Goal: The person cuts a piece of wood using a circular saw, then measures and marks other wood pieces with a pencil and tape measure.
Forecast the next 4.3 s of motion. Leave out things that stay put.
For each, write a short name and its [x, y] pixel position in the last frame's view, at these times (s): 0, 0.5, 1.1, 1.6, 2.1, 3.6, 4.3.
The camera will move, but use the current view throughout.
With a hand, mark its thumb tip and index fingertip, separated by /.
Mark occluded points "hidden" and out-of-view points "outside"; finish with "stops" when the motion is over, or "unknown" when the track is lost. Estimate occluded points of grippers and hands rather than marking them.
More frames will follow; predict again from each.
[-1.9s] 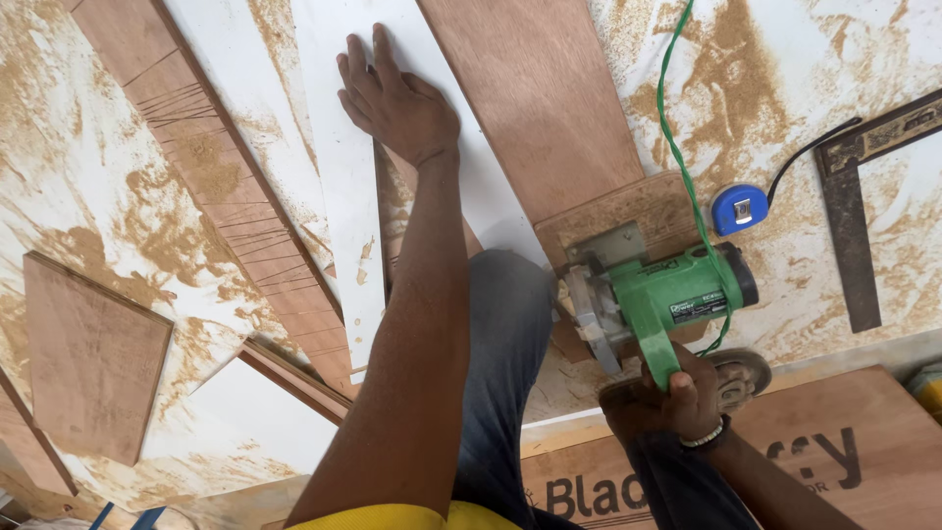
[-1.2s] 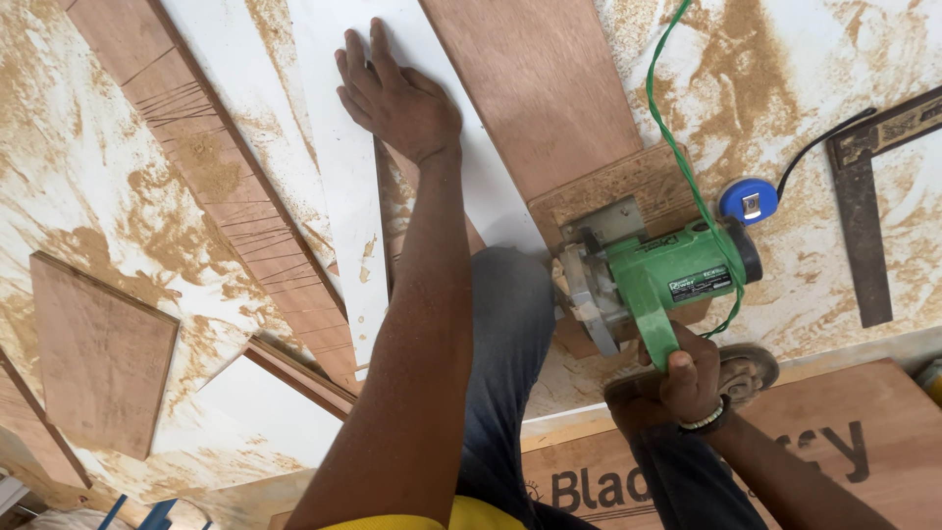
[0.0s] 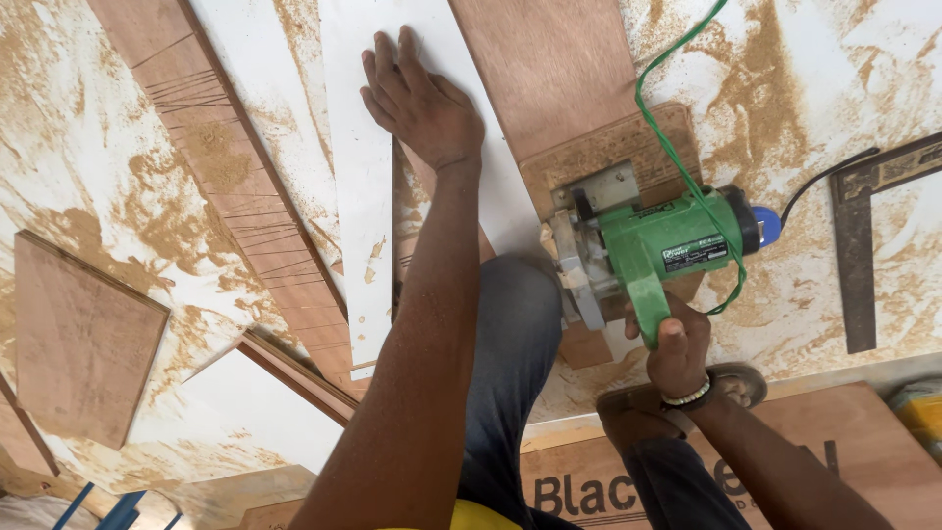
green circular saw with wooden base plate: [648, 246] [633, 232] [618, 207] [608, 176] [591, 146] [540, 33] outside
left hand: [427, 77]/[400, 30] [433, 79]/[406, 29] [435, 81]/[418, 28] [436, 83]/[419, 32] [440, 79]/[422, 29] [456, 77]/[436, 28] [463, 79]/[445, 30]
right hand: [679, 320]/[631, 304] [675, 305]/[626, 290] [666, 277]/[616, 262] [657, 249]/[610, 240] [651, 225]/[605, 219] [645, 124]/[594, 142] [638, 58]/[584, 85]

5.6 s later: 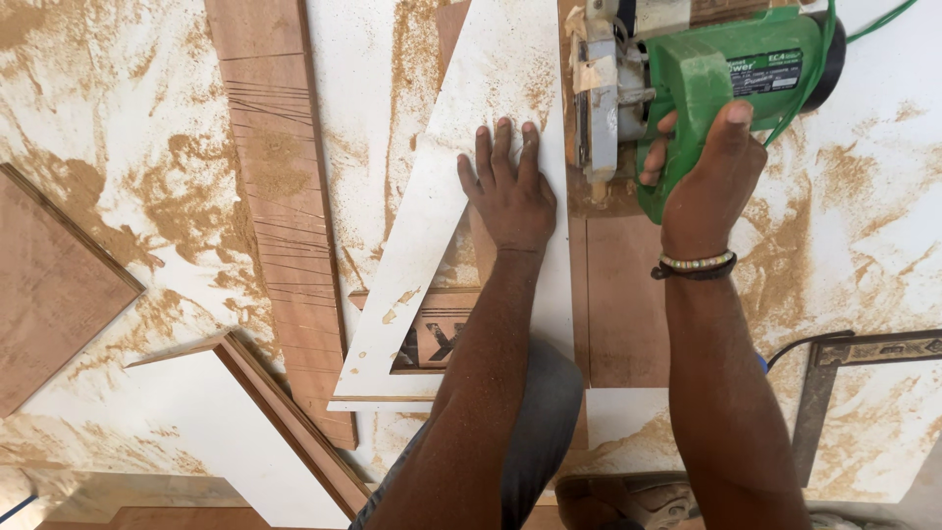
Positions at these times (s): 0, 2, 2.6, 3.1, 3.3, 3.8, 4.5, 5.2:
green circular saw with wooden base plate: [699, 71] [936, 182] outside outside outside outside outside outside
left hand: [530, 169]/[528, 123] [539, 152]/[539, 107] [532, 135]/[515, 82] [598, 130]/[517, 91] [641, 103]/[564, 48] outside outside outside
right hand: [758, 111]/[668, 128] [876, 226]/[875, 232] [791, 473]/[790, 437] [888, 189]/outside outside outside outside outside

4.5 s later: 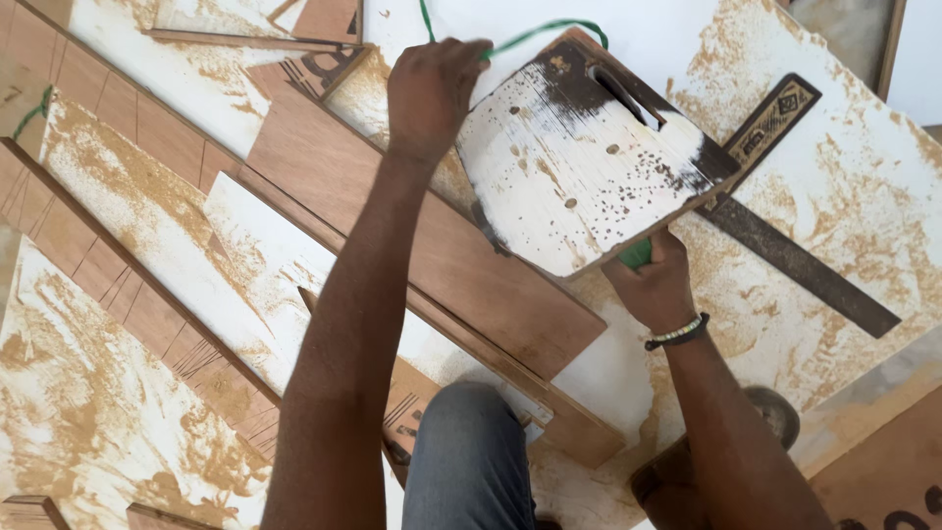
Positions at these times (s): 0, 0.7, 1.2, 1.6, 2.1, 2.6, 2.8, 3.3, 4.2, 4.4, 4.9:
green circular saw with wooden base plate: [592, 162] [609, 166] [731, 375] outside stops
white triangular wooden square: [283, 294] [283, 294] [283, 294] [283, 294] [283, 294] [344, 245] [337, 240] [250, 302] outside outside outside
plywood plank with one white face and a red mark: [412, 383] [412, 383] [412, 383] [412, 383] [412, 383] [412, 383] [412, 383] [412, 383] [412, 383] [412, 383] [422, 250]
left hand: [489, 58]/[489, 43] [468, 113]/[458, 76] [428, 331]/[375, 311] [461, 383]/[445, 355] [472, 371]/[447, 353] [479, 365]/[446, 343] [473, 367]/[443, 342] [433, 388]/[392, 352] [335, 413]/[298, 391] [425, 330]/[397, 296] [496, 277]/[461, 298]
right hand: [604, 252]/[617, 236] [635, 242]/[646, 225] [692, 214]/[689, 178] [667, 234]/[673, 202] [617, 468]/[617, 390] outside/[550, 472] outside/[515, 488] outside/[560, 478] outside/[641, 517] outside outside

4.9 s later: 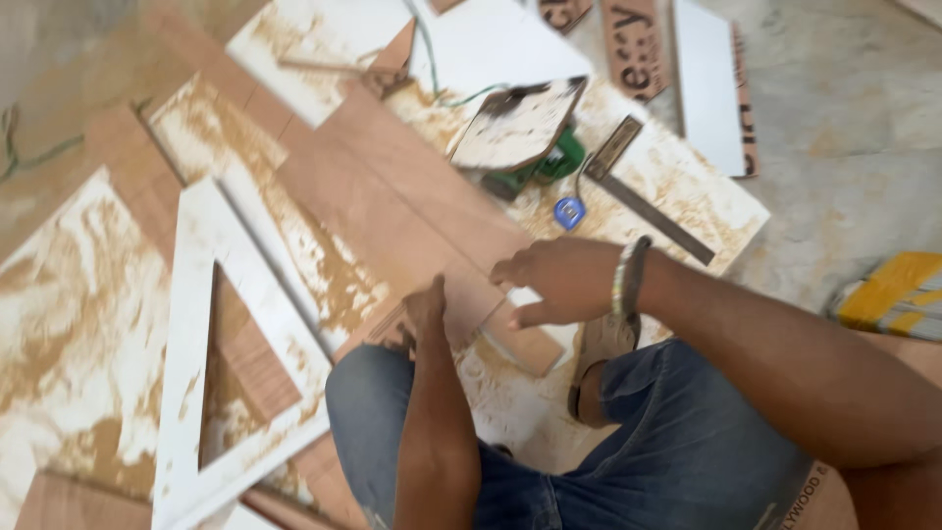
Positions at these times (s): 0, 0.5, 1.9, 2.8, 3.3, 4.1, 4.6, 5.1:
plywood plank with one white face and a red mark: [390, 243] [390, 245] [364, 227] [394, 214] [387, 202] [392, 227] [372, 237] [357, 289]
blue tape measure: [568, 212] [568, 212] [568, 212] [568, 212] [568, 212] [568, 212] [559, 227] [413, 302]
left hand: [440, 274]/[408, 303] [430, 280]/[404, 311] [447, 271]/[386, 299] [444, 252]/[433, 269] [446, 240]/[409, 245] [409, 297]/[400, 306] [436, 323]/[394, 320] [468, 341]/[465, 344]
right hand: [514, 322]/[498, 273] [516, 326]/[497, 279] [555, 390]/[536, 327] [570, 417]/[552, 341] [569, 399]/[552, 330] [601, 294]/[608, 263] [584, 262]/[586, 232] [465, 338]/[462, 316]

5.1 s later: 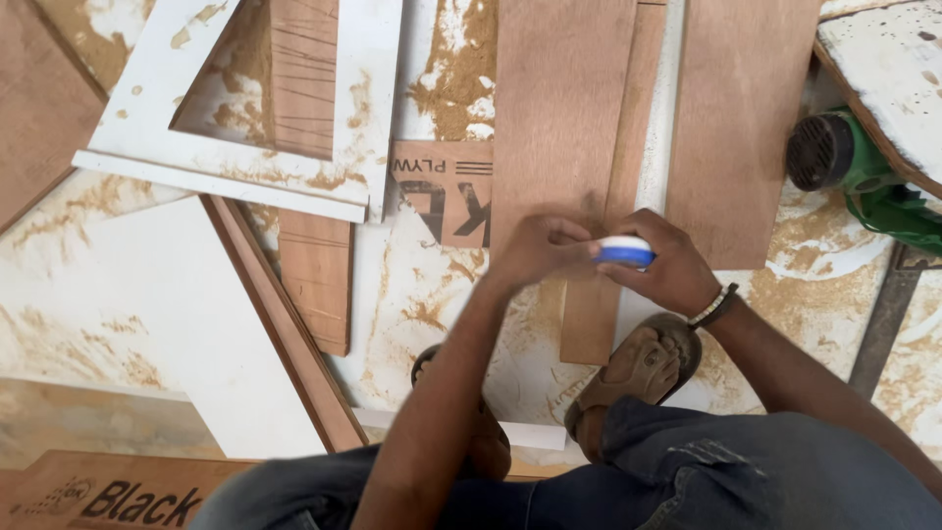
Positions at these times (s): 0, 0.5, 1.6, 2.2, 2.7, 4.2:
white triangular wooden square: [169, 66] [169, 66] [169, 66] [169, 66] [169, 66] [106, 15]
plywood plank with one white face and a red mark: [559, 118] [559, 118] [542, 127] [576, 66] [612, 59] [619, 14]
blue tape measure: [624, 253] [641, 219] [629, 286] [618, 236] stops
left hand: [591, 253]/[581, 245] [494, 225]/[478, 218] [514, 206]/[483, 215] [595, 251]/[568, 229] [536, 178]/[498, 161] [360, 130]/[302, 96]
right hand: [600, 266]/[617, 233] [668, 237]/[659, 208] [638, 301]/[627, 274] [619, 182]/[609, 173] [628, 201]/[622, 198] [624, 77]/[637, 101]

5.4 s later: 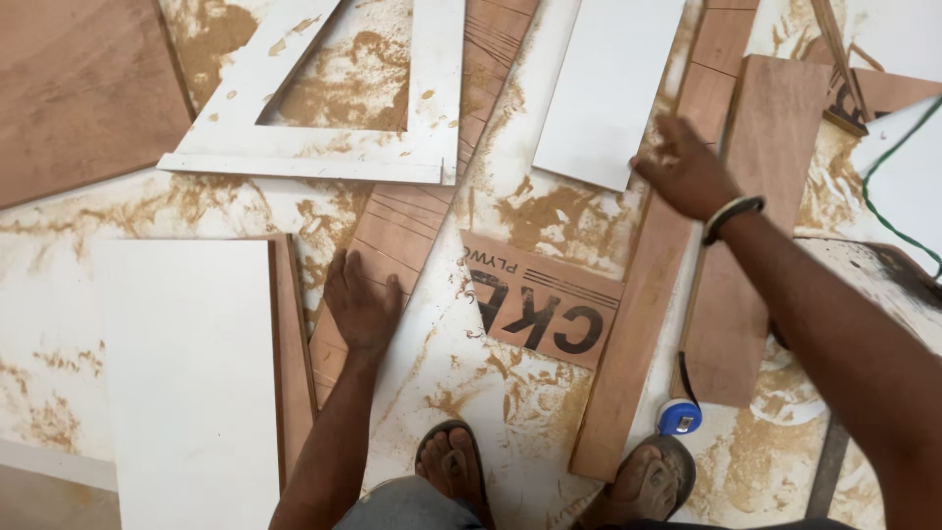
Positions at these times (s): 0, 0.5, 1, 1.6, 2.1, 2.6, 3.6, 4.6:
plain brown plywood plank: [751, 228] [751, 228] [751, 228] [751, 228] [751, 228] [811, 254] [455, 279] hidden
wide white laminated panel: [191, 383] [191, 383] [225, 351] [206, 326] [201, 328] [224, 317] [179, 397] [203, 381]
left hand: [392, 277]/[351, 251] [356, 278]/[323, 255] [221, 497]/outside [253, 430]/[211, 451] [214, 426]/[161, 441] [265, 405]/[217, 421] [552, 338]/[520, 270] [177, 380]/[140, 419]
right hand: [635, 159]/[669, 116] [608, 344]/[606, 338] [620, 298]/[616, 288] [600, 336]/[603, 325] [641, 302]/[659, 280] [759, 199]/[834, 183] [627, 217]/[643, 202] [548, 287]/[544, 284]

